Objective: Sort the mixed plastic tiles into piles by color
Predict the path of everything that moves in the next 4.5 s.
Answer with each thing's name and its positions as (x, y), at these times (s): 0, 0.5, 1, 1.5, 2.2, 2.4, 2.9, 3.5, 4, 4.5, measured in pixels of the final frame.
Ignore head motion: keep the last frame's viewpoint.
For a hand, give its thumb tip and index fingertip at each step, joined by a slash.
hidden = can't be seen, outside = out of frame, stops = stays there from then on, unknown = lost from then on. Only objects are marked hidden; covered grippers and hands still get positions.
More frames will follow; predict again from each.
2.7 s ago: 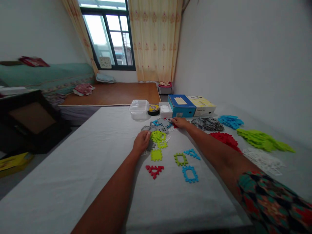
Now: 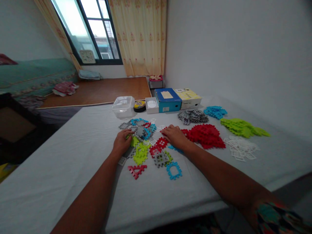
red perforated square tile: (166, 131) (182, 132) (180, 132) (177, 131) (183, 132) (183, 132) (183, 132) (183, 132) hidden hidden
red patterned square tile: (161, 143) (161, 143) (161, 143) (161, 143) (161, 143) (161, 144) (166, 145) (167, 146) (182, 132) (183, 133)
right hand: (164, 138)/(163, 135) (180, 129)/(179, 127) (180, 133)/(179, 128) (175, 130)/(175, 128) (165, 139)/(162, 136) (161, 148)/(156, 143) (166, 142)/(163, 142) (167, 147)/(162, 144) (182, 128)/(178, 126) (157, 159)/(154, 147)

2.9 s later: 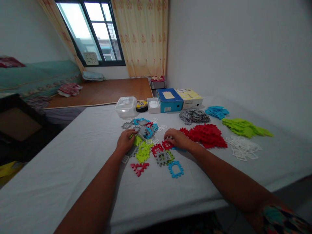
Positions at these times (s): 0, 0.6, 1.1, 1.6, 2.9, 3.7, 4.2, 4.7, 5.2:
red triangle tile: (139, 169) (139, 169) (139, 169) (139, 169) (139, 169) (141, 169) (148, 158) (189, 127) hidden
red patterned square tile: (168, 144) (169, 146) (183, 131) (184, 132) hidden hidden hidden hidden hidden
gray grid square tile: (163, 158) (163, 158) (163, 158) (163, 158) (161, 156) (165, 147) stops
left hand: (134, 136)/(137, 133) (134, 136)/(137, 134) (134, 136)/(138, 134) (134, 136)/(137, 134) (134, 136)/(138, 134) (134, 136)/(138, 134) (134, 136)/(138, 134) (134, 136)/(138, 134) (139, 140)/(146, 132)
right hand: (167, 141)/(165, 141) (169, 146)/(164, 143) (184, 127)/(180, 126) (159, 157)/(156, 146) (159, 160)/(154, 153) (148, 177)/(144, 171) (151, 157)/(150, 156) (189, 125)/(187, 125) (169, 137)/(165, 136)

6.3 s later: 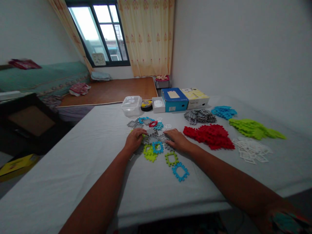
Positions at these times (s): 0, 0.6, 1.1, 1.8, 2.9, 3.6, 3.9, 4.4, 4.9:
gray grid square tile: (170, 145) (170, 145) (170, 145) (170, 145) (170, 145) (172, 145) (173, 139) (196, 115) hidden
small blue square frame tile: (158, 148) (158, 148) (158, 148) (155, 150) (163, 152) stops
gray square tile: (163, 137) (166, 137) (190, 115) hidden hidden hidden hidden hidden hidden
right hand: (166, 142)/(163, 133) (166, 141)/(162, 134) (190, 116)/(189, 111) (156, 154)/(153, 146) (192, 113)/(193, 110) (174, 151)/(169, 142) (173, 139)/(173, 137) (197, 113)/(198, 109) (159, 141)/(154, 136)

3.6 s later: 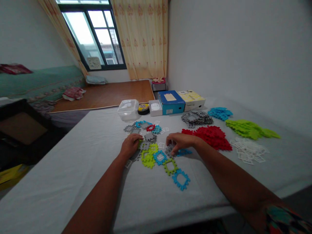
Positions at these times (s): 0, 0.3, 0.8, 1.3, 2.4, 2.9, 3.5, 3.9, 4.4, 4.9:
gray grid square tile: (171, 150) (172, 144) (193, 118) hidden hidden hidden hidden hidden hidden hidden
gray cutout square tile: (144, 146) (144, 146) (144, 146) (144, 146) (178, 120) (198, 112) hidden hidden hidden hidden
lime green tile: hidden hidden hidden hidden (157, 151) (157, 151) (159, 149) (160, 147) (166, 135) (263, 126)
right hand: (173, 155)/(168, 146) (171, 143)/(172, 140) (194, 115)/(195, 111) (157, 145)/(152, 141) (180, 118)/(180, 114) (197, 111)/(198, 104) (155, 164)/(152, 150) (158, 156)/(154, 145) (169, 134)/(163, 133) (262, 123)/(264, 122)

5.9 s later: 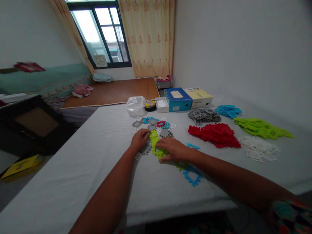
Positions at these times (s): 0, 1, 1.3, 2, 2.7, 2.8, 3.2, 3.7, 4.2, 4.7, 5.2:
lime green square frame tile: (159, 150) (203, 127) (265, 117) hidden hidden hidden hidden hidden hidden hidden hidden
lime green square tile: (156, 142) (156, 142) (156, 142) (156, 142) (162, 145) (162, 145) (170, 142) (247, 115) (244, 121) hidden hidden
lime green patterned square tile: (154, 135) (154, 135) (154, 135) (154, 135) (154, 135) (154, 135) (154, 135) (154, 135) (154, 135) (154, 135) (162, 140)
left hand: (147, 134)/(150, 132) (147, 134)/(149, 132) (148, 133)/(148, 132) (147, 134)/(150, 132) (145, 133)/(148, 130) (145, 132)/(148, 130) (145, 133)/(148, 130) (146, 132)/(147, 130) (142, 130)/(144, 128) (147, 134)/(150, 131) (149, 133)/(152, 132)
right hand: (160, 160)/(156, 146) (210, 128)/(206, 126) (271, 118)/(272, 117) (184, 136)/(180, 133) (162, 150)/(160, 138) (162, 149)/(160, 137) (171, 143)/(170, 140) (253, 113)/(253, 113) (256, 111)/(255, 112) (171, 141)/(168, 138) (164, 145)/(165, 144)

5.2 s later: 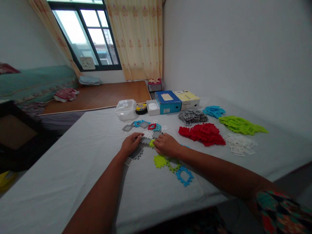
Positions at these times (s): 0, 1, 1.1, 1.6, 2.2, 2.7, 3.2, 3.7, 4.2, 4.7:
lime green patterned square tile: (153, 143) (159, 140) (158, 139) (180, 131) (262, 123) hidden hidden hidden hidden hidden
left hand: (141, 137)/(144, 135) (149, 142)/(149, 139) (148, 140)/(147, 139) (138, 133)/(139, 132) (139, 136)/(139, 135) stops
right hand: (156, 148)/(157, 147) (163, 138)/(160, 137) (162, 137)/(160, 136) (182, 126)/(179, 127) (267, 118)/(262, 120) (213, 125)/(210, 125) (170, 136)/(167, 134) (160, 132)/(160, 132) (165, 131)/(165, 130) (177, 134)/(178, 135)

